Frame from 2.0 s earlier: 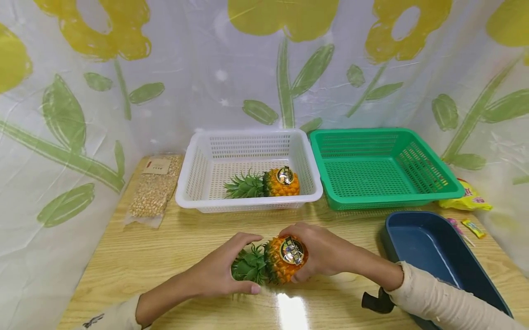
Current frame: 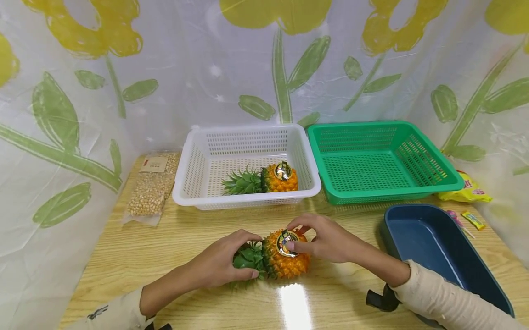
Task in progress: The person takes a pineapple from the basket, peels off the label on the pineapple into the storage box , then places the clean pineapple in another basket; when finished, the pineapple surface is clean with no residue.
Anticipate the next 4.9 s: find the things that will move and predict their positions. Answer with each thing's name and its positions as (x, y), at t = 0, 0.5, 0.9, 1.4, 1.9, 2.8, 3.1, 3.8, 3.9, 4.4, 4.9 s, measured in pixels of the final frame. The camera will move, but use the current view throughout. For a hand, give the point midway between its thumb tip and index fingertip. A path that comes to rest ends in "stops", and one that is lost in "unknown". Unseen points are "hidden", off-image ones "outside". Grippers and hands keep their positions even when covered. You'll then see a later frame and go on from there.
round black and gold label: (287, 243) (286, 241) (286, 243) (290, 236) (318, 227) (375, 222) (384, 223) (407, 224) (406, 227) (398, 233) (398, 233)
right hand: (279, 237) (282, 237) (284, 240) (290, 238) (315, 226) (366, 216) (377, 216) (402, 218) (401, 221) (390, 229) (392, 227)

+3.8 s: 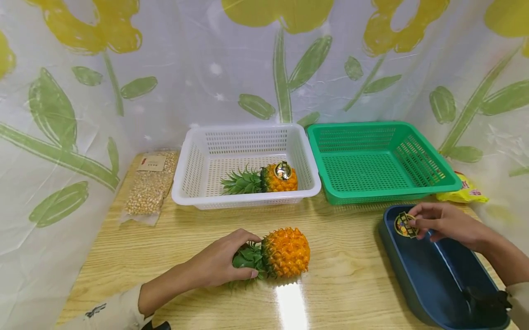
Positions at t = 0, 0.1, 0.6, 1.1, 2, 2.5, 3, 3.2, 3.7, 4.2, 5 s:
round black and gold label: (406, 225) (405, 227) (396, 233) stops
right hand: (401, 219) (399, 221) (388, 229) (391, 227) (369, 210) (316, 224) (280, 243) (270, 248) (267, 252) (270, 254) (275, 254)

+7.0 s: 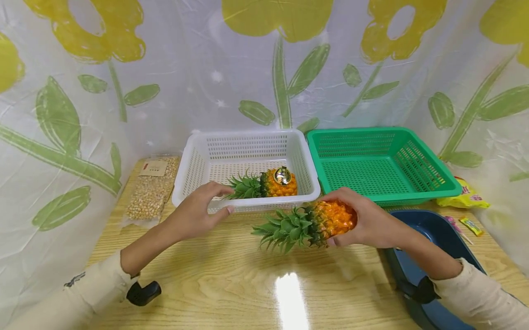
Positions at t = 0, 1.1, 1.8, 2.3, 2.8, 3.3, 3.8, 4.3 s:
small orange pineapple with green crown: (319, 222) (350, 171) (371, 151) (368, 153) (364, 155) (361, 156) stops
right hand: (317, 220) (350, 169) (370, 146) (366, 148) (361, 149) stops

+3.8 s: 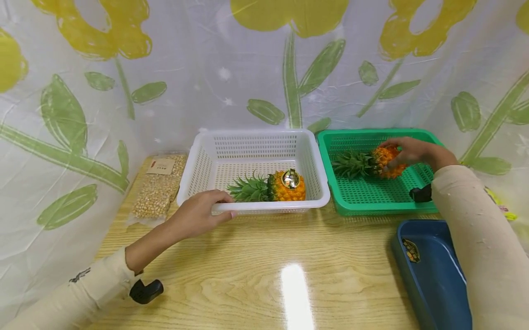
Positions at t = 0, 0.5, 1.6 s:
right hand: (372, 158) (375, 156) (374, 138)

